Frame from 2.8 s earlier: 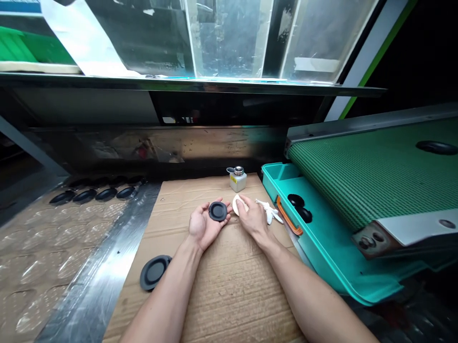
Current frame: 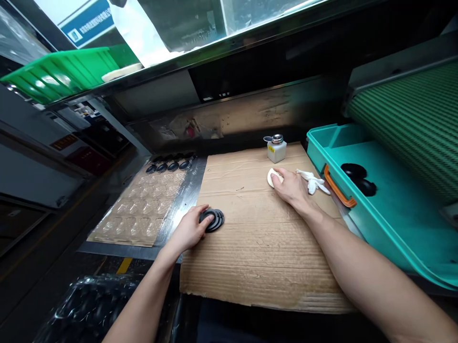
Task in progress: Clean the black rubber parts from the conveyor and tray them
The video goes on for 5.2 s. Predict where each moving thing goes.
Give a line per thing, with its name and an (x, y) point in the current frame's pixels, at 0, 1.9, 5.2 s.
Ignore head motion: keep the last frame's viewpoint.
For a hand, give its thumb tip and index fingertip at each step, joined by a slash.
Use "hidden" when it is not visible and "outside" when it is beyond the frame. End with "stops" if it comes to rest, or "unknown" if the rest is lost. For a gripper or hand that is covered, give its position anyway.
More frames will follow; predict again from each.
black rubber disc: (366, 187) (297, 149) (257, 180)
white half-round sponge: (273, 177) hidden (277, 166)
left hand: (212, 215)/(210, 206) (338, 148)/(331, 130) (249, 170)/(260, 169)
right hand: (274, 174)/(275, 169) (277, 174)/(275, 172) (281, 161)/(287, 155)

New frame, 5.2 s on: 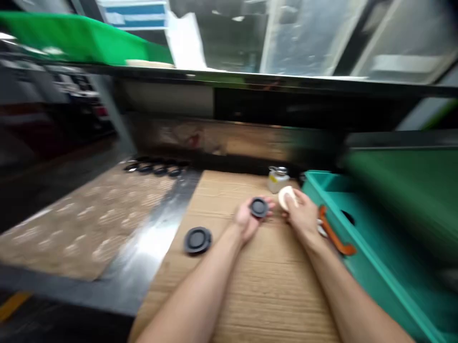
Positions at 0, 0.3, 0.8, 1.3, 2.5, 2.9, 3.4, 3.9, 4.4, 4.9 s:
black rubber disc: (258, 208) (265, 205) (283, 211) (265, 200) (266, 210) (268, 209) (271, 205) (275, 206) (263, 207) (264, 206)
white half-round sponge: (286, 197) (284, 198) (280, 201) (278, 200) (270, 199) (271, 197) (278, 202) (282, 200) (292, 193) (293, 224)
left hand: (259, 196)/(271, 196) (259, 196)/(271, 194) (297, 222)/(275, 184) (275, 200)/(265, 186) (260, 201)/(274, 200) (259, 201)/(272, 200) (273, 201)/(268, 191) (283, 204)/(275, 189) (256, 200)/(271, 199) (257, 199)/(271, 202)
right hand: (293, 193)/(297, 189) (291, 196)/(290, 190) (283, 200)/(282, 195) (284, 198)/(283, 195) (274, 203)/(273, 195) (274, 204)/(275, 195) (288, 200)/(287, 195) (289, 198)/(286, 195) (304, 190)/(298, 190) (310, 239)/(307, 227)

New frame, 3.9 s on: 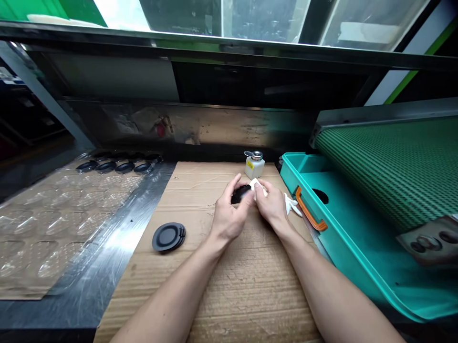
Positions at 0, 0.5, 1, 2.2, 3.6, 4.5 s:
black rubber disc: (240, 194) (232, 197) (234, 195) (227, 239) (237, 244) (226, 240)
white half-round sponge: (256, 187) (265, 178) (267, 209) stops
small white cloth: (291, 205) (291, 205) (291, 205) (291, 205) (266, 258) (272, 223)
left hand: (247, 191)/(240, 176) (225, 190)/(240, 187) (226, 188)/(241, 190) (240, 239)/(241, 241) (248, 249)/(246, 247) (233, 237)/(236, 237)
right hand: (259, 184)/(258, 181) (271, 174)/(267, 175) (276, 222)/(275, 210) (235, 228)/(233, 229) (243, 240)/(249, 244) outside

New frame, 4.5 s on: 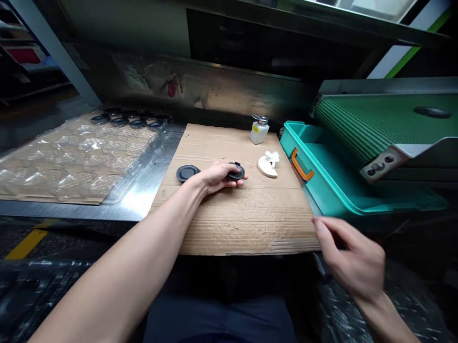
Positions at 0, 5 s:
left hand: (242, 169)/(244, 170) outside

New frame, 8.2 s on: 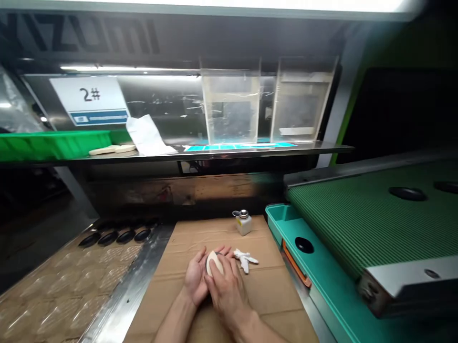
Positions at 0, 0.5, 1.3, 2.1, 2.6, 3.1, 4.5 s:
black rubber disc: (234, 239) (204, 261) (217, 258) (219, 257) (223, 255) (215, 254) (223, 263)
white half-round sponge: (214, 263) (215, 254) (230, 247) (225, 250) (236, 242) (240, 241) (238, 290)
small white cloth: (245, 259) (245, 259) (245, 259) (245, 259) (245, 259) hidden (251, 243)
left hand: (212, 245)/(226, 240) (209, 244)/(220, 242) (216, 245)/(225, 243) (218, 244)/(226, 238) (215, 245)/(225, 242) (209, 249)/(221, 240) (225, 246)/(232, 249)
right hand: (213, 270)/(209, 255) (216, 264)/(211, 251) (227, 256)/(233, 237) (225, 253)/(228, 245) (233, 248)/(236, 240) (239, 241)/(241, 234) (247, 233)/(248, 235)

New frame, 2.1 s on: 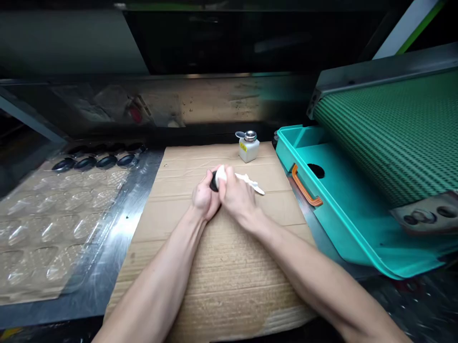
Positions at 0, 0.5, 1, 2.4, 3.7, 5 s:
black rubber disc: (214, 181) (219, 180) (209, 179) (220, 187) (213, 185) (227, 191)
white half-round sponge: (221, 176) (234, 168) (240, 166) (237, 210) stops
small white cloth: (250, 184) (250, 184) hidden (253, 168) (233, 165) hidden
left hand: (212, 169)/(223, 163) (209, 170)/(222, 167) (202, 175)/(216, 166) (221, 170)/(230, 174) (214, 170)/(229, 174) (225, 171)/(238, 194)
right hand: (222, 178)/(225, 171) (232, 173)/(234, 165) (240, 165)/(242, 157) (250, 156)/(250, 159) (233, 161)/(232, 162) (234, 182)/(236, 187)

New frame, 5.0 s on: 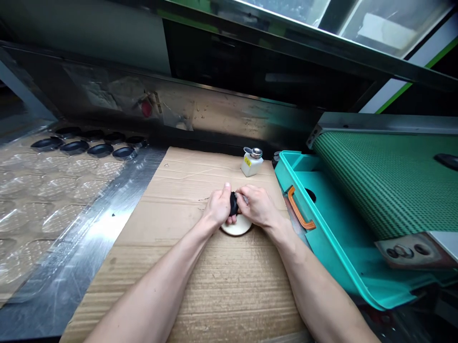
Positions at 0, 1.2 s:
black rubber disc: (233, 203) (219, 189)
left hand: (231, 183)/(239, 207) (216, 180)/(223, 183)
right hand: (237, 195)/(237, 200) (258, 185)/(256, 186)

